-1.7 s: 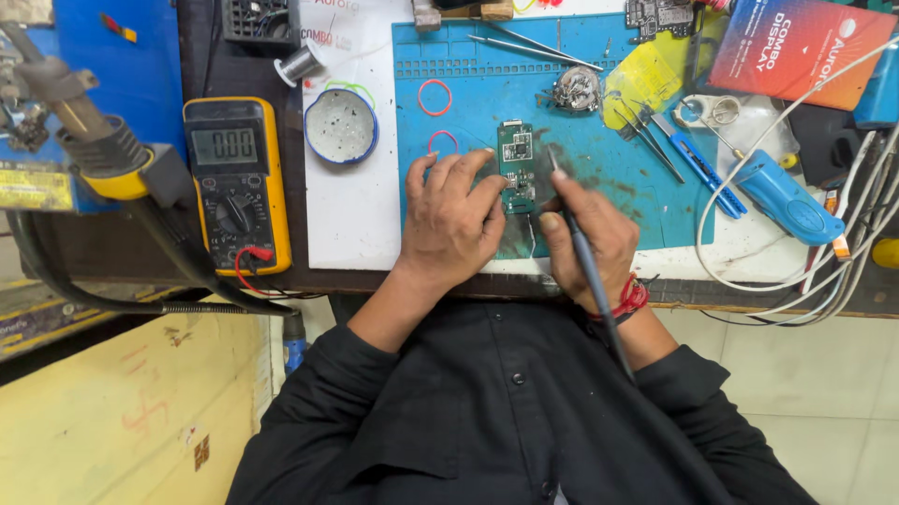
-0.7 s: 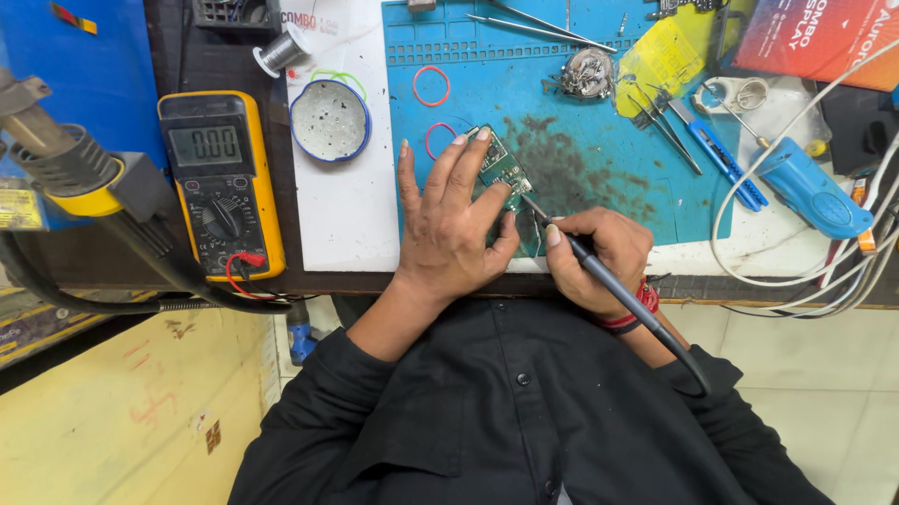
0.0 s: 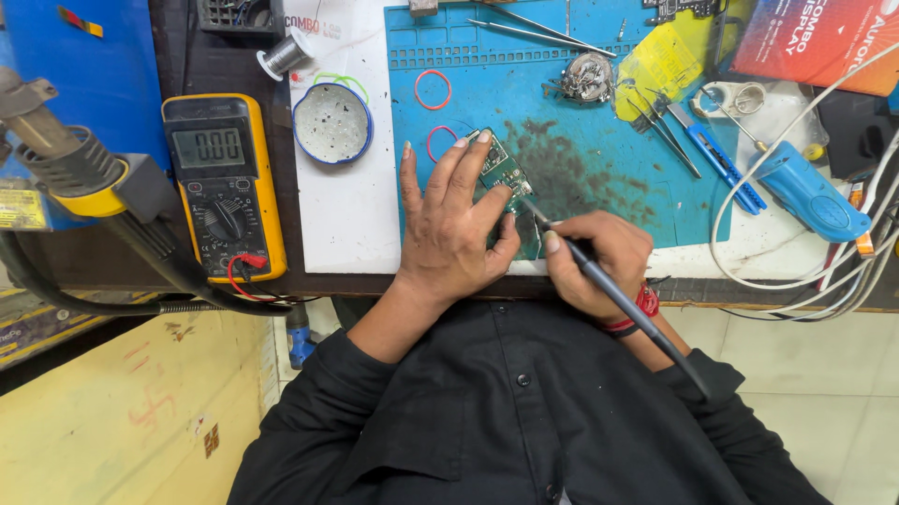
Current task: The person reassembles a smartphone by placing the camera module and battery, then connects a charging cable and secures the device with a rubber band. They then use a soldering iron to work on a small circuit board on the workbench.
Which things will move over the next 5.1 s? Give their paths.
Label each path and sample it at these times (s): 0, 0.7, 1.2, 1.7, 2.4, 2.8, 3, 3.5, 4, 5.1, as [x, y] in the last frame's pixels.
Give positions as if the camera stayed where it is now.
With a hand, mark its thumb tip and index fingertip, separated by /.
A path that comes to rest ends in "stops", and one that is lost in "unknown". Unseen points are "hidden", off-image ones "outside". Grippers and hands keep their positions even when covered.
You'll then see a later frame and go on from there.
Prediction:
grey soldering iron: [604, 282] [608, 278] [609, 279] [608, 282] [607, 280] [608, 280] [609, 278] [608, 282] [605, 281] [588, 270]
left hand: [511, 217]/[501, 197] [508, 219]/[500, 204] [507, 219]/[499, 206] [507, 218]/[500, 207] [507, 217]/[499, 206] [507, 217]/[499, 205] [508, 219]/[498, 208] [507, 218]/[499, 207] [507, 218]/[499, 205] [516, 218]/[496, 171]
right hand: [552, 232]/[562, 226] [542, 232]/[559, 223] [544, 233]/[559, 224] [544, 232]/[560, 226] [549, 229]/[564, 225] [548, 230]/[562, 225] [549, 228]/[563, 224] [548, 233]/[561, 226] [546, 231]/[560, 225] [539, 220]/[552, 194]

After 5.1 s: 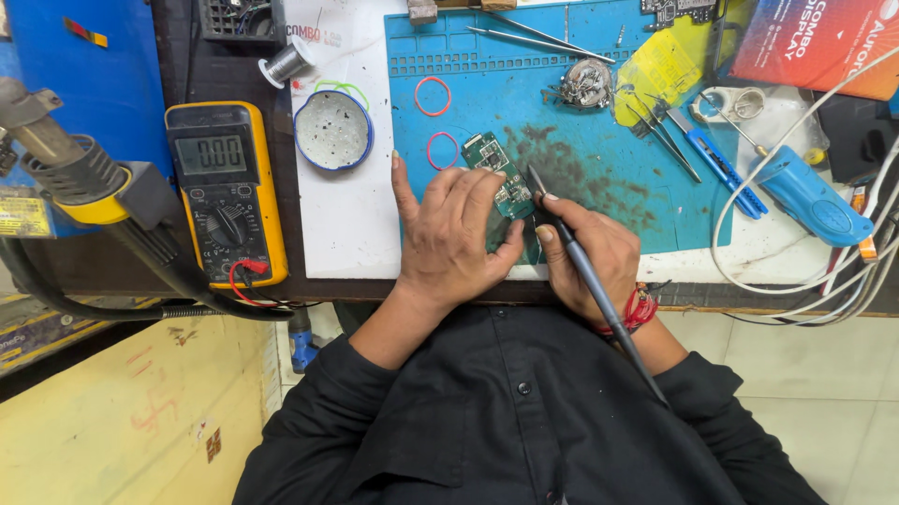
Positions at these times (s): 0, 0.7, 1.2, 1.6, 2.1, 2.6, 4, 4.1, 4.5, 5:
grey soldering iron: [589, 275] [610, 281] [609, 282] [610, 281] [627, 280] [612, 285] stops
left hand: [517, 223]/[496, 176] [516, 225]/[500, 182] [516, 224]/[503, 183] [513, 225]/[509, 185] [521, 223]/[509, 171] [506, 228]/[504, 191] stops
right hand: [540, 224]/[552, 198] [553, 237]/[563, 232] [552, 239]/[560, 233] [553, 237]/[561, 230] [569, 234]/[575, 229] [553, 242]/[559, 235] stops

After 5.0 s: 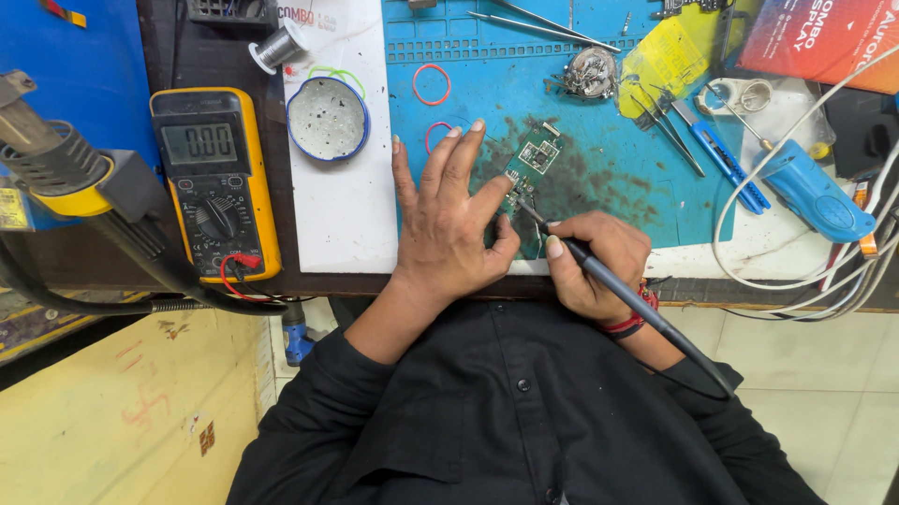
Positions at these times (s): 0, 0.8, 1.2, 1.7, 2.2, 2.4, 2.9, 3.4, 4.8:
grey soldering iron: [611, 281] [610, 284] [609, 283] [607, 285] [607, 286] [608, 286] [607, 287] [607, 285] [592, 258]
right hand: [551, 237]/[559, 231] [551, 240]/[557, 232] [549, 241]/[555, 233] [548, 241]/[554, 234] [548, 244]/[552, 234] [547, 244]/[551, 234] [546, 244]/[550, 235] [549, 241]/[553, 233] [555, 211]/[568, 174]

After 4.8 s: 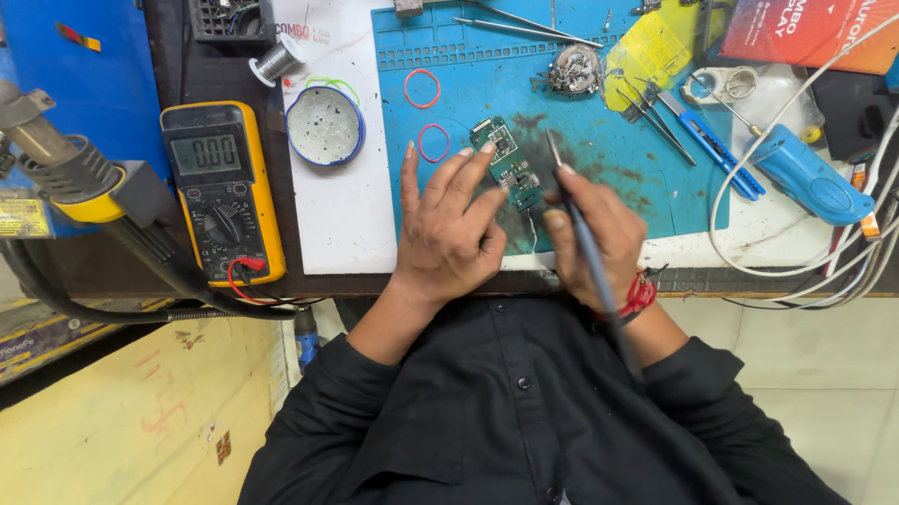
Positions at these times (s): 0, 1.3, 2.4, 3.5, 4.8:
grey soldering iron: [589, 252] [616, 276] [615, 274] [614, 276] [623, 270]
left hand: [494, 219]/[503, 185] [518, 216]/[518, 166] stops
right hand: [551, 207]/[561, 171] [561, 228]/[572, 224] [561, 227]/[570, 224] [559, 227]/[570, 223] [567, 221]/[576, 218]

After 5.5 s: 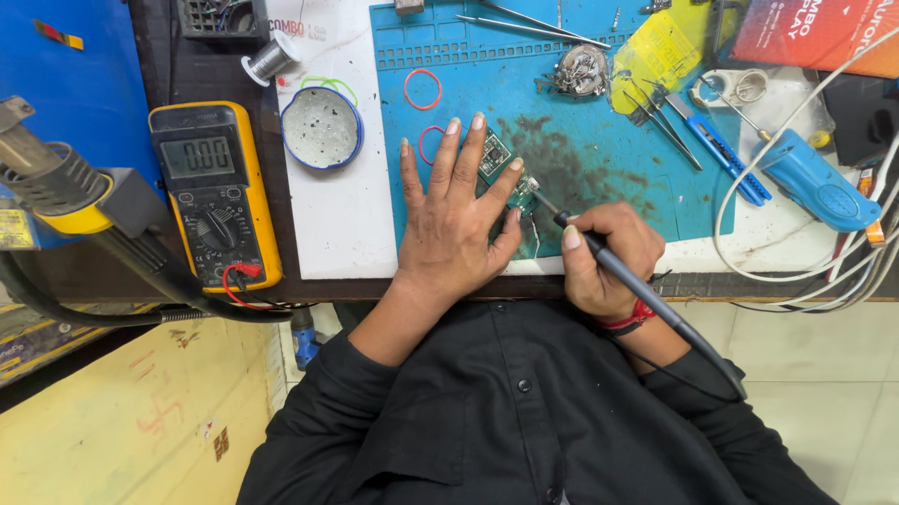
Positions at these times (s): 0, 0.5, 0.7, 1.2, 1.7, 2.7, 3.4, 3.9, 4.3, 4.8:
grey soldering iron: [625, 275] [652, 261] [643, 265] [618, 271] [617, 275] [621, 264] [612, 270] [611, 272] [618, 269] [610, 266]
left hand: [517, 215]/[519, 166] [506, 216]/[519, 166] [502, 213]/[512, 163] [513, 216]/[503, 187] [514, 218]/[505, 189] [501, 216]/[507, 184] stops
right hand: [570, 224]/[580, 222] [601, 216]/[607, 202] [587, 217]/[597, 203] [559, 224]/[571, 221] [557, 225]/[570, 223] [572, 214]/[599, 201] [553, 230]/[566, 225] [552, 229]/[565, 224] [561, 224]/[571, 217] [555, 223]/[566, 217]

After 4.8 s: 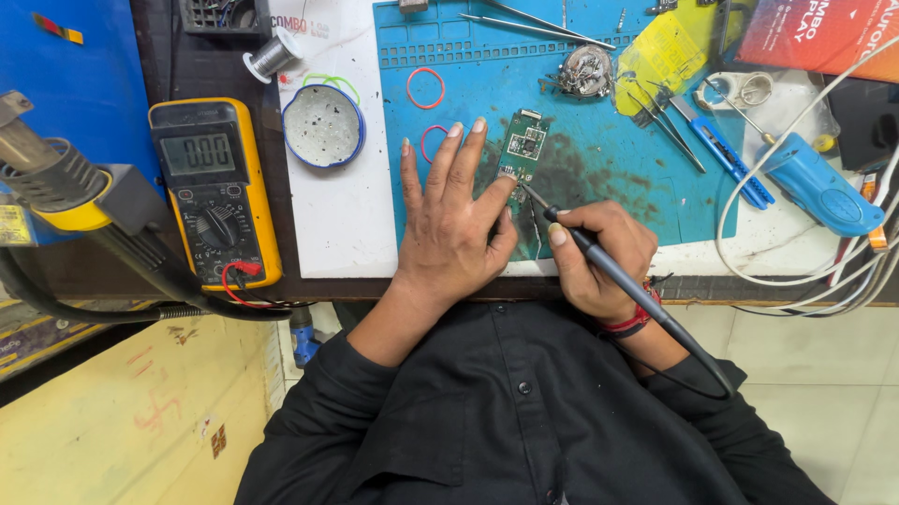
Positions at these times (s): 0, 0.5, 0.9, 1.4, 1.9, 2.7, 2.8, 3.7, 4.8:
grey soldering iron: [611, 268] [610, 269] [609, 271] [609, 271] [613, 271] [641, 252] [629, 254] [611, 272] [612, 271]
left hand: [506, 213]/[508, 181] [507, 214]/[509, 182] [506, 214]/[508, 182] [506, 213]/[507, 181] [506, 213]/[507, 181] [510, 206]/[499, 154] [501, 206]/[502, 154] [498, 212]/[494, 185] [497, 210]/[504, 188]
right hand: [557, 224]/[568, 218] [553, 223]/[566, 218] [553, 225]/[566, 218] [553, 225]/[566, 218] [553, 224]/[567, 219] [576, 202]/[590, 188] [567, 207]/[579, 191] [546, 225]/[557, 221] [549, 218]/[562, 214]

